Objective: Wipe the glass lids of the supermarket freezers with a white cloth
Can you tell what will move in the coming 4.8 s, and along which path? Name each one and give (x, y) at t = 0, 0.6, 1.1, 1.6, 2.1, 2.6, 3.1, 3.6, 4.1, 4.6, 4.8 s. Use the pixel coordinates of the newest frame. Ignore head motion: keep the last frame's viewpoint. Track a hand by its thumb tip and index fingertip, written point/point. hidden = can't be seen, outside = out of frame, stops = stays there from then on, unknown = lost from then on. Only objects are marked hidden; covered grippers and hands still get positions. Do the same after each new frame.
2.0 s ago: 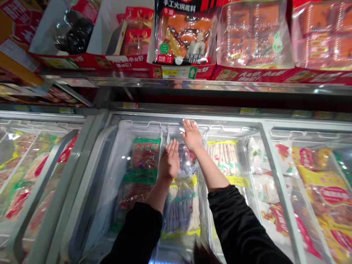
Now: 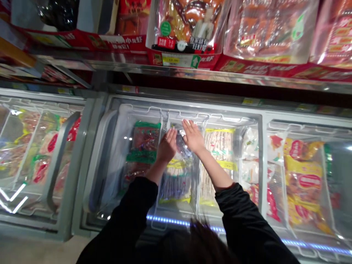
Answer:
small white cloth: (184, 131) (185, 197) (183, 186) (181, 162) (178, 219) (188, 246) (190, 246) (193, 245) (193, 245) (197, 242) (192, 240)
left hand: (174, 142)/(177, 132) (175, 159)/(176, 156) (166, 200)/(171, 188) (164, 209)/(169, 196) (167, 226)/(175, 212) (178, 237)/(184, 225) (175, 235)/(179, 220) stops
right hand: (186, 136)/(181, 123) (187, 208)/(179, 191) (186, 193)/(177, 178) (183, 168)/(180, 154) (180, 228)/(175, 210) (191, 253)/(186, 236) (194, 255)/(187, 238) (195, 252)/(189, 236) (196, 252)/(191, 234) (197, 249)/(193, 232) (193, 244)/(194, 228)

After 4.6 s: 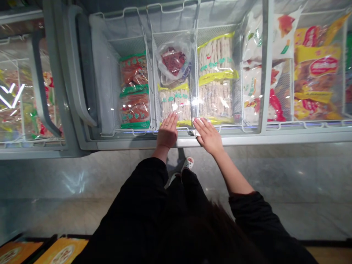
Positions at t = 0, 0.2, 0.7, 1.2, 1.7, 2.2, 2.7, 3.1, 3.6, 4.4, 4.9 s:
small white cloth: (197, 129) (192, 128) (191, 126) (190, 127) (188, 126) (189, 124) (190, 118) (189, 111) (186, 109) (192, 107) (195, 108)
right hand: (198, 135)/(192, 122) (194, 131)/(193, 117) (193, 132)/(189, 118) (193, 131)/(186, 118) (191, 131)/(184, 118) (192, 127)/(183, 115) (195, 125)/(186, 113) (193, 119)/(185, 104) (189, 117)/(183, 101) (196, 115)/(191, 98) (198, 114)/(192, 98)

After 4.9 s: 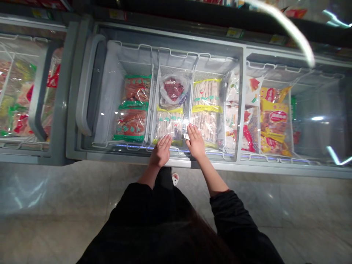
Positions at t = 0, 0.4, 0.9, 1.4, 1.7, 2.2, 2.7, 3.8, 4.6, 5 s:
small white cloth: (187, 134) (183, 139) (183, 136) (182, 134) (184, 120) (189, 120) (189, 120) (189, 121) (189, 104) (187, 108)
left hand: (168, 149)/(174, 137) (169, 146)/(174, 136) (173, 120)/(176, 109) (172, 120)/(175, 109) (172, 121)/(176, 108) (173, 120)/(176, 109) (172, 120)/(177, 108) (172, 120)/(178, 107) (171, 117)/(176, 107) (177, 90)/(180, 79)
right hand: (189, 140)/(186, 126) (185, 144)/(181, 131) (185, 140)/(180, 128) (184, 138)/(179, 126) (184, 125)/(185, 112) (190, 125)/(190, 112) (190, 125)/(188, 113) (190, 125)/(185, 113) (189, 108)/(189, 96) (190, 114)/(186, 103)

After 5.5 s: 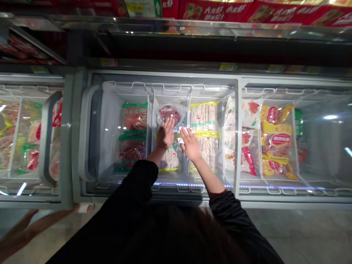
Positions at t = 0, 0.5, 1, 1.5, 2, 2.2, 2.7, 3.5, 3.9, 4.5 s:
small white cloth: (182, 137) (178, 132) (181, 124) (182, 123) (186, 118) (180, 122) (182, 117) (188, 116) (180, 110) (178, 113)
left hand: (172, 131)/(176, 120) (171, 131)/(175, 120) (172, 131)/(175, 120) (172, 131)/(175, 119) (172, 131)/(175, 119) (172, 131)/(175, 119) (171, 130)/(174, 120) (172, 115)/(175, 104) stops
right hand: (184, 143)/(180, 131) (180, 138)/(177, 126) (183, 131)/(180, 119) (183, 130)/(182, 118) (187, 124)/(186, 112) (183, 129)/(178, 118) (183, 123)/(179, 112) (189, 122)/(186, 112) (181, 115)/(178, 104) (182, 120)/(176, 109)

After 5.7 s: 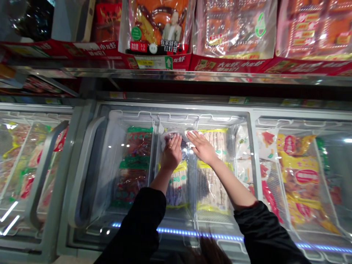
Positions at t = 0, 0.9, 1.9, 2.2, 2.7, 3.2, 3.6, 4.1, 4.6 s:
small white cloth: (189, 140) (199, 141) (192, 136) (186, 123) (192, 120) (192, 116) (189, 121) (194, 127) (194, 128)
left hand: (179, 149)/(184, 136) (180, 148)/(182, 138) (179, 149)/(184, 136) (179, 149)/(182, 137) (175, 134)/(178, 124) stops
right hand: (195, 146)/(186, 135) (199, 146)/(198, 134) (194, 140)/(189, 129) (187, 129)/(183, 118) (192, 123)/(192, 113) (192, 119)/(191, 110) (191, 126)/(186, 116) (195, 130)/(190, 121) (197, 131)/(191, 122)

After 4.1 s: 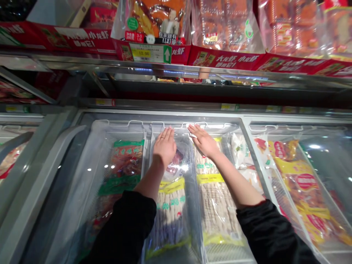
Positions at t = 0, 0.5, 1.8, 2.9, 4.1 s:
small white cloth: (191, 133) (192, 135) (200, 131) (202, 153) (204, 175)
left hand: (173, 141)/(175, 129) (173, 142)/(174, 130) (188, 136)/(187, 126) (187, 137)/(188, 126) (191, 162)/(190, 149)
right hand: (193, 137)/(186, 127) (195, 138)/(187, 128) (203, 136)/(198, 125) (208, 160)/(198, 146) (209, 184)/(199, 167)

